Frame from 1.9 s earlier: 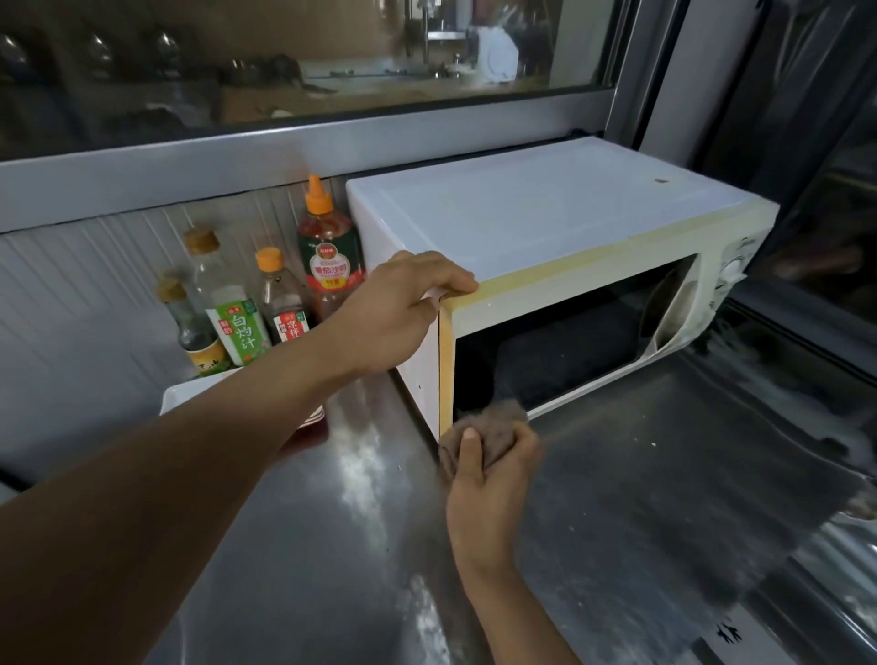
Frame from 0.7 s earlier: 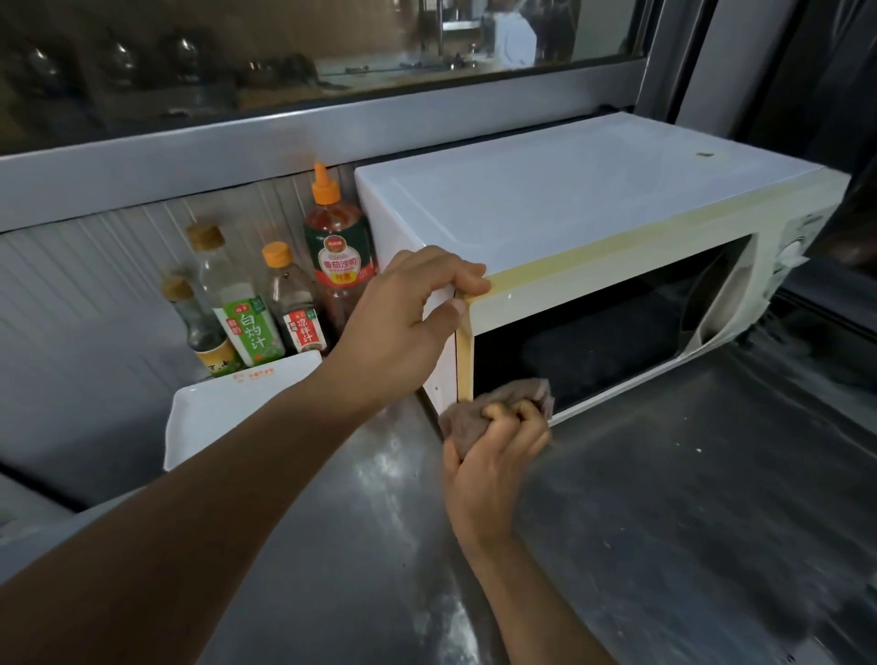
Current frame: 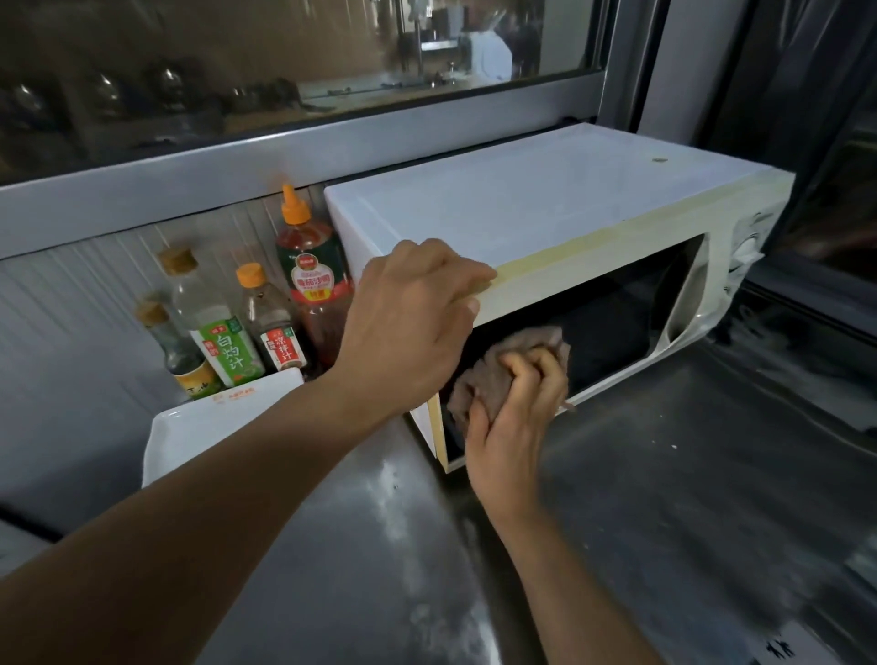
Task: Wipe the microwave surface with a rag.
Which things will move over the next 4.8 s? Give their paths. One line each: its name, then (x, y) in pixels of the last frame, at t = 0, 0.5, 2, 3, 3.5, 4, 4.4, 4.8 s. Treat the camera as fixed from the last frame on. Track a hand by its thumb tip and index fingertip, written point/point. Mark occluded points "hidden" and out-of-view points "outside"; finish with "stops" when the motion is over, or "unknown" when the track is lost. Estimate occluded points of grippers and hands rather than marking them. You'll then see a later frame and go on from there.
brown cleaning rag: (504, 370) (538, 330) (611, 298) (620, 327) (608, 360) (631, 362) (615, 386) (629, 376)
left hand: (468, 296)/(488, 271) (487, 277)/(499, 276) (545, 240)/(581, 240) stops
right hand: (487, 395)/(502, 362) (523, 345)/(537, 313) (582, 310)/(610, 273) (598, 334)/(625, 308) (590, 364)/(612, 346) (616, 377)/(641, 351) (608, 387)/(625, 366) (634, 373)/(653, 357)

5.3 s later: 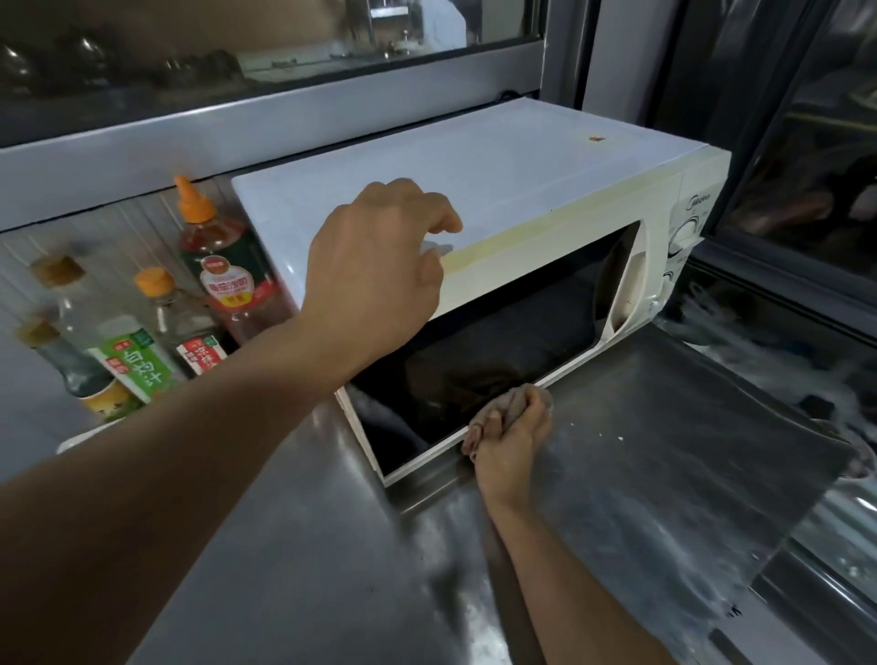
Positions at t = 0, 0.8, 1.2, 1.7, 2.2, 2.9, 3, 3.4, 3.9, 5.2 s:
brown cleaning rag: (500, 415) (364, 510) (393, 529) (485, 543) (395, 578) outside (4, 521) (267, 279) (324, 285) (266, 247)
left hand: (426, 243)/(453, 216) (325, 295)/(365, 273) (332, 307)/(356, 298) (203, 493)/(222, 371) outside outside outside (110, 323)/(153, 260) (225, 241)/(255, 184) (215, 234)/(258, 191)
right hand: (499, 413)/(521, 391) (369, 501)/(386, 470) (395, 517)/(395, 477) (492, 527)/(466, 488) (392, 567)/(378, 489) (54, 516)/outside (114, 490)/outside (274, 329)/(252, 267) (327, 374)/(312, 314) (273, 300)/(272, 260)

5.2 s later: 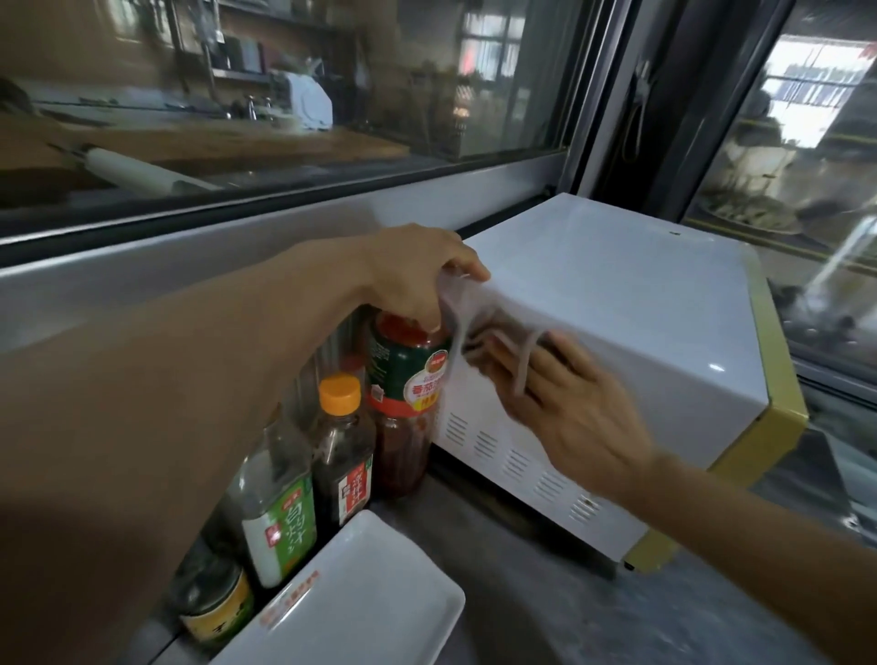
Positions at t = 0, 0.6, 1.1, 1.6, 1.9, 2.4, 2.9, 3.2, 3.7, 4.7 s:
brown cleaning rag: (496, 336) (511, 367) (547, 398) (565, 459) (635, 431) (726, 413) (662, 458) (561, 502) (480, 450) (462, 433)
left hand: (439, 325)/(489, 274) (451, 319)/(489, 269) (473, 328)/(488, 270) (495, 379)/(540, 284) (491, 384)/(535, 286) (494, 389)/(534, 291) (488, 380)/(531, 286) (476, 379)/(536, 282) (463, 364)/(539, 282) (468, 357)/(533, 282)
right hand: (530, 395)/(496, 349) (534, 419)/(500, 375) (581, 448)/(546, 402) (609, 514)/(565, 461) (671, 501)/(617, 445) (742, 466)/(704, 403) (693, 520)/(647, 459) (606, 568)/(559, 514) (507, 505)/(474, 463) (489, 484)/(453, 448)

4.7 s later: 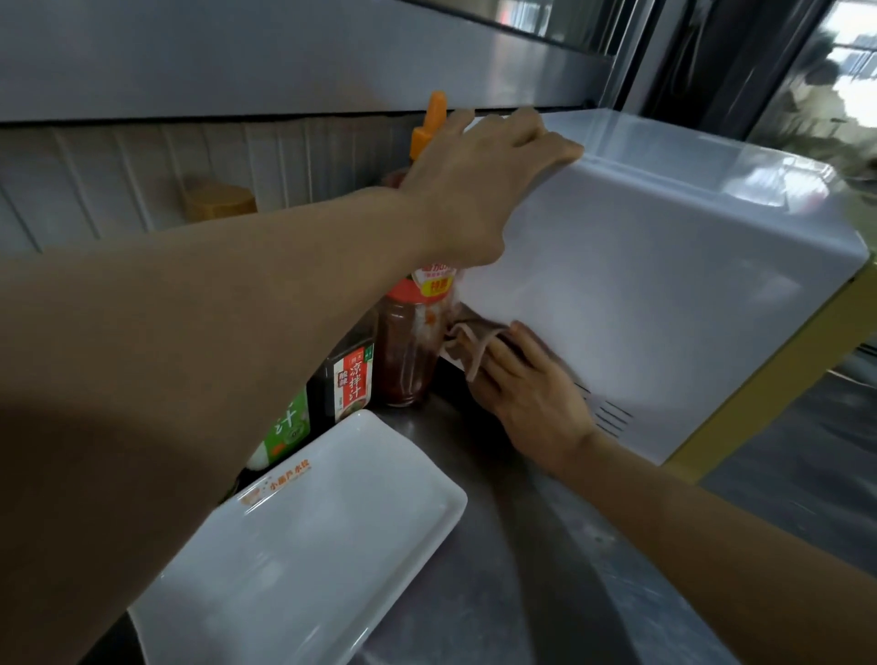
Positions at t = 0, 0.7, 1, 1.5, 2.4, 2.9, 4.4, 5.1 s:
brown cleaning rag: (474, 344) (538, 384) (465, 357) (519, 390) (583, 437) (628, 471) (686, 433) (665, 489)
left hand: (485, 234)/(569, 138) (487, 236)/(568, 136) (491, 237)/(568, 138) (495, 239)/(566, 137) (528, 259)/(594, 143) (556, 284)/(622, 167) (572, 302)/(623, 173) (570, 302)/(621, 172)
right hand: (500, 399)/(463, 360) (600, 452)/(543, 398) (489, 403)/(449, 368) (559, 444)/(509, 407) (623, 497)/(582, 445) (678, 533)/(643, 487) (708, 440)/(726, 417) (682, 485)/(690, 487)

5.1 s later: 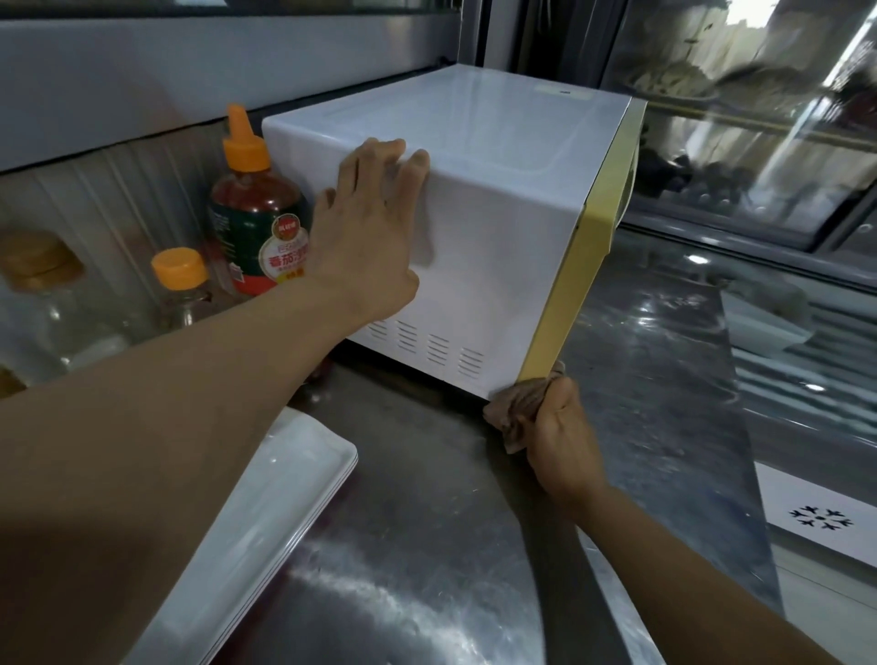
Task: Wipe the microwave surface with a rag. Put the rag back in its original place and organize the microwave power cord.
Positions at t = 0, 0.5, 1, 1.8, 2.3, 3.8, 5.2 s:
brown cleaning rag: (521, 407) (470, 404) (465, 408) (563, 424) outside hidden outside
left hand: (405, 273)/(418, 156) (402, 271)/(416, 158) (395, 268)/(417, 152) (390, 271)/(417, 145) outside/(692, 365) unknown
right hand: (534, 401)/(537, 401) (485, 426)/(478, 396) (478, 403)/(471, 397) (588, 439)/(587, 397) outside unknown

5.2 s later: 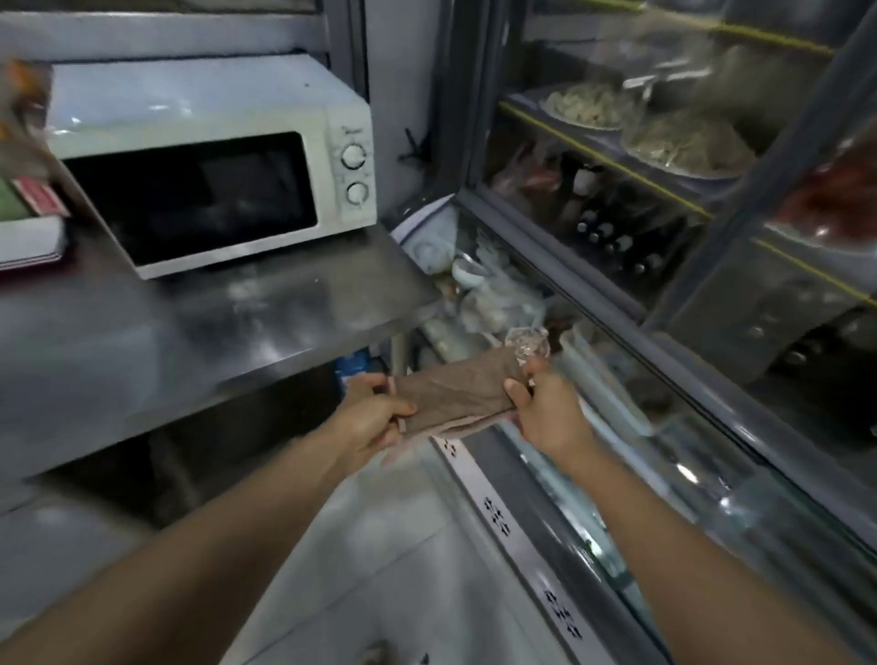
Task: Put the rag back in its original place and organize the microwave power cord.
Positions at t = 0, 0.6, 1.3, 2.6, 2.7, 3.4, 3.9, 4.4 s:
brown cleaning rag: (459, 394) (381, 416) (366, 437) (359, 427) stops
left hand: (412, 409)/(408, 389) (344, 424)/(356, 411) (337, 444)/(343, 436) (340, 454)/(334, 441) (338, 460)/(333, 448) (350, 439)/(339, 414) (349, 357)/(340, 330) (358, 210)/(342, 175)
right hand: (510, 377)/(520, 386) (413, 406)/(420, 406) (387, 428)/(388, 425) (374, 447)/(369, 419) (376, 449)/(371, 424) (397, 421)/(389, 395) (408, 334)/(401, 304) (438, 183)/(429, 149)

